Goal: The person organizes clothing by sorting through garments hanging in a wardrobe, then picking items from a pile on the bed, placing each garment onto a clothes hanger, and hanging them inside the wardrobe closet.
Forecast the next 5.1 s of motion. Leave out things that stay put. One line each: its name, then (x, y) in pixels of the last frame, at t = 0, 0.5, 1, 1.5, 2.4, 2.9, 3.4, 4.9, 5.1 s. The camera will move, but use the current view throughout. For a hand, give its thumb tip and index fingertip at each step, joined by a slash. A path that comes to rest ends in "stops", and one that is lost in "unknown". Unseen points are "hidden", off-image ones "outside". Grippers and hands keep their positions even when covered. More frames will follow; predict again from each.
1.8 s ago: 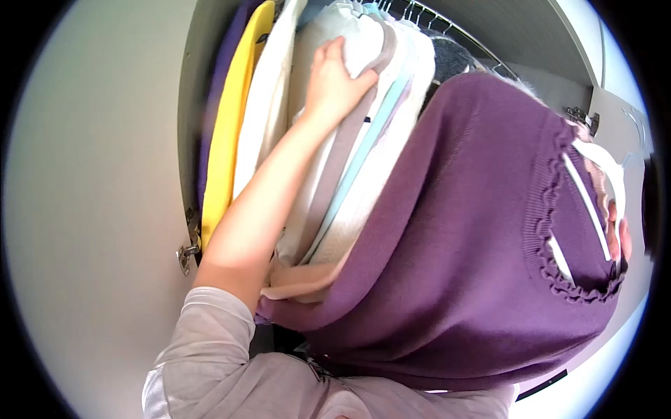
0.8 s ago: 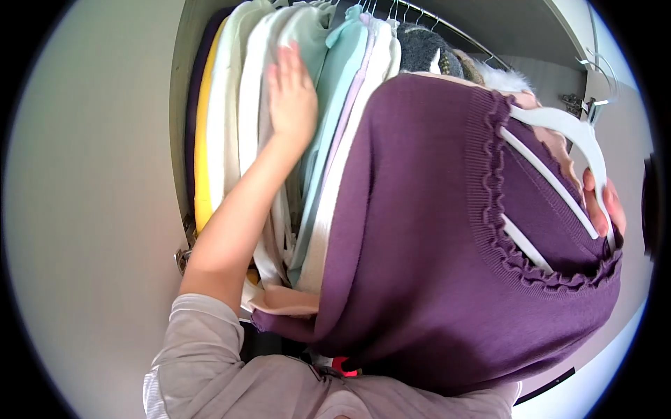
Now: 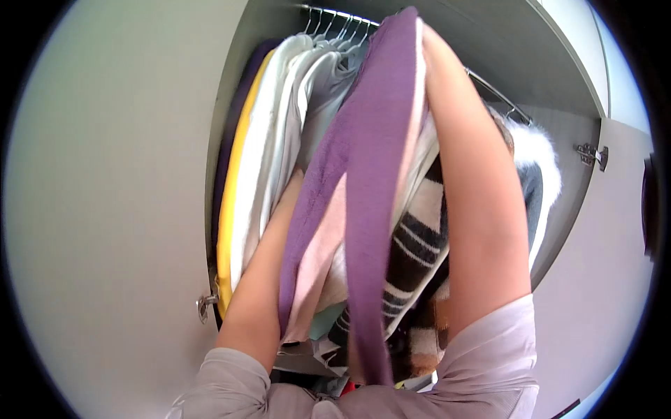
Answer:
purple and pink sweaters on white hangers: (362, 173) (348, 201) (329, 199) (365, 197) (349, 193) (330, 207) (293, 208) (308, 272) (308, 272)
left hand: (307, 136)/(320, 136) (321, 223)/(323, 196) (310, 260)/(312, 256) (351, 201)/(336, 166) (307, 253)/(301, 225) (286, 299)/(270, 283) (285, 310)/(278, 281) (371, 354)/(372, 346) (396, 361)/(385, 357)
right hand: (395, 27)/(386, 31) (374, 108)/(374, 100) (411, 150)/(428, 127) (387, 38)/(379, 48) (325, 240)/(337, 220) (381, 324)/(428, 312) (337, 305)/(346, 288) outside unknown

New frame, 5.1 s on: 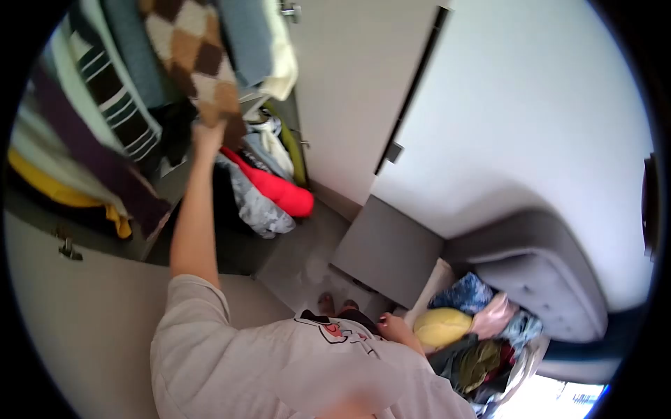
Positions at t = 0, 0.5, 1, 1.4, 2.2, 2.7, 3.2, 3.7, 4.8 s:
olive green lace-trimmed blouse: (477, 363) (477, 363) (477, 363) (477, 363) (479, 367) (475, 415) outside outside outside
left hand: (219, 117)/(213, 124) (191, 101)/(194, 105) (332, 210)/(325, 213) (442, 341)/(435, 347) (473, 379)/(470, 376) outside outside outside outside
right hand: (379, 324)/(382, 318) (386, 378)/(387, 375) outside outside outside outside outside outside outside

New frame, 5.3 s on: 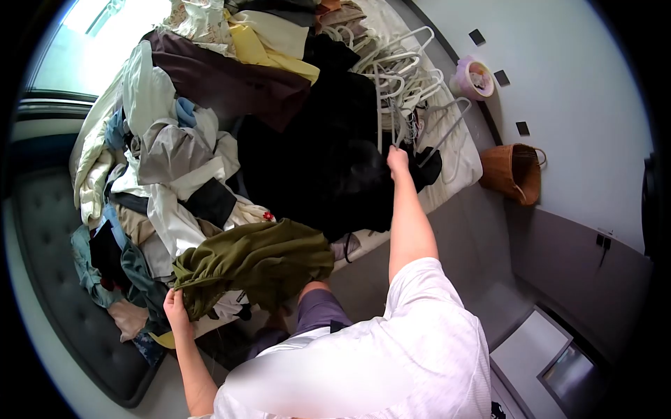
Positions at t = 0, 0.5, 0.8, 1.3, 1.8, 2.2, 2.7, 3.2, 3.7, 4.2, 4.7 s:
olive green lace-trimmed blouse: (257, 262) (257, 263) (255, 265) (218, 307) outside outside outside hidden hidden outside outside
grey clothes hanger: (396, 117) (389, 112) (431, 129) (219, 294) (186, 344) (93, 405) hidden hidden hidden hidden hidden
left hand: (177, 288)/(183, 285) (183, 290)/(188, 288) (185, 287)/(190, 286) (157, 280)/(163, 274) (146, 366)/(134, 355) (94, 399)/(85, 388) unknown
right hand: (391, 145)/(386, 154) (380, 137)/(375, 144) (415, 159)/(410, 164) (293, 307)/(314, 308) (225, 362)/(243, 362) (151, 394)/(130, 391) (108, 380)/(95, 377) unknown

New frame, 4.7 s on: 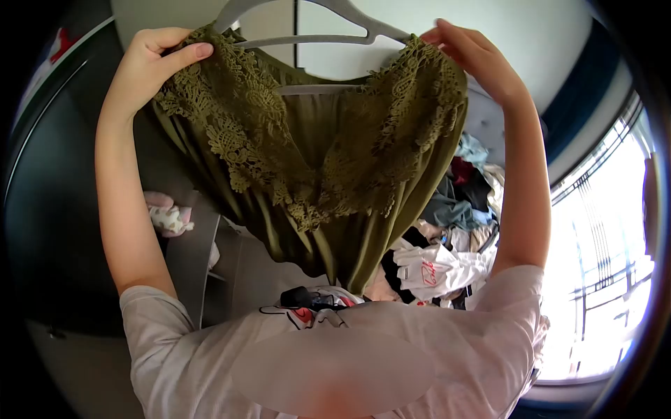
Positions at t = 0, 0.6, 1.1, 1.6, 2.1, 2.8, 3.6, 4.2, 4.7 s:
olive green lace-trimmed blouse: (315, 162) (266, 159) (251, 155) (242, 158) (218, 173) (131, 184) (63, 233) (103, 247) hidden
grey clothes hanger: (309, 34) (252, 48) (228, 32) (238, 5) outside hidden hidden hidden hidden
left hand: (211, 48)/(210, 45) (122, 84)/(126, 75) (84, 108)/(86, 117) (126, 155)/(79, 76) unknown
right hand: (443, 24)/(424, 41) outside/(363, 6) (344, 14)/(343, 26) (345, 12)/(336, 24) (354, 11)/(348, 21) outside (270, 271)/(260, 265) (384, 308)/(385, 311) (400, 336)/(396, 343)

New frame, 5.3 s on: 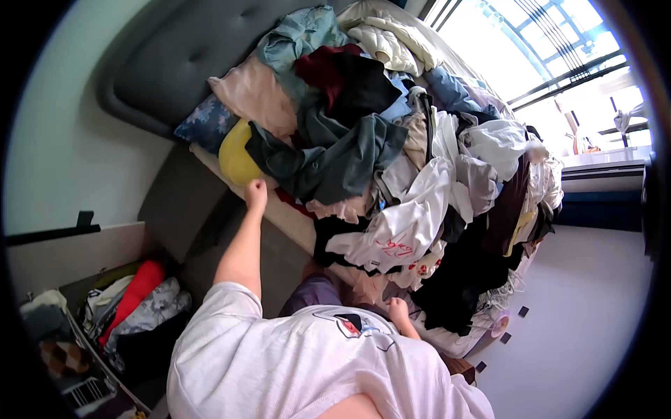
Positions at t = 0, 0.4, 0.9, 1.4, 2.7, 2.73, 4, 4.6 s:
pale pink tie-neck blouse: (255, 94) (255, 94) (252, 98) (285, 79) (537, 286) (539, 289) (573, 315) (580, 314)
left hand: (264, 182)/(263, 184) (277, 119)/(265, 122) (285, 126)/(285, 132) (268, 76)/(281, 71) (603, 239)/(596, 247) (602, 239)/(593, 246) (638, 282)/(636, 267) unknown
right hand: (392, 301)/(388, 305) (394, 302)/(387, 307) (386, 292)/(380, 297) (386, 287)/(380, 292) (556, 306)/(579, 297) (563, 308)/(582, 302) (607, 347)/(606, 335) (600, 341)/(603, 335)

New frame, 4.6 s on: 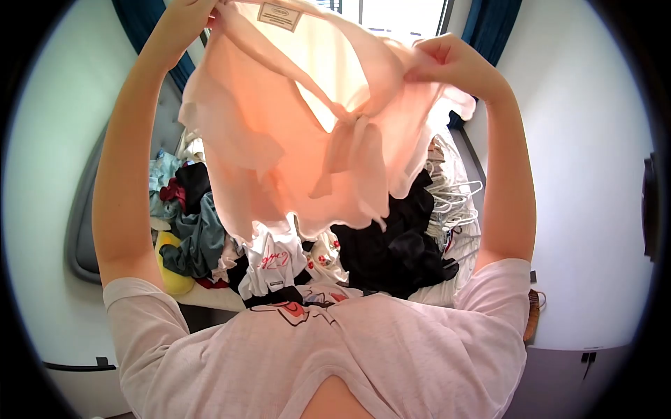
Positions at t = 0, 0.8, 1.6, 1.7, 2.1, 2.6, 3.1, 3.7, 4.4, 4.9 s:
pale pink tie-neck blouse: (309, 126) (336, 125) (318, 121) (317, 130) (312, 144) (323, 205) (315, 244) (300, 244) (299, 247) (296, 249)
left hand: outside (224, 35)/(221, 28) (194, 30)/(201, 22) (194, 28)/(203, 19) (207, 57)/(213, 53) (185, 173)/(193, 161) (275, 196)/(269, 201) (301, 221)/(303, 213) (305, 241)/(306, 240) (279, 235)/(280, 236)
right hand: (412, 76)/(413, 70) (439, 41)/(430, 34) (444, 48)/(433, 43) (434, 55)/(424, 48) (427, 37)/(428, 36) (363, 217)/(350, 222) (353, 201)/(349, 204) (323, 229)/(330, 229) (376, 222)/(373, 224) (447, 236)/(446, 233)

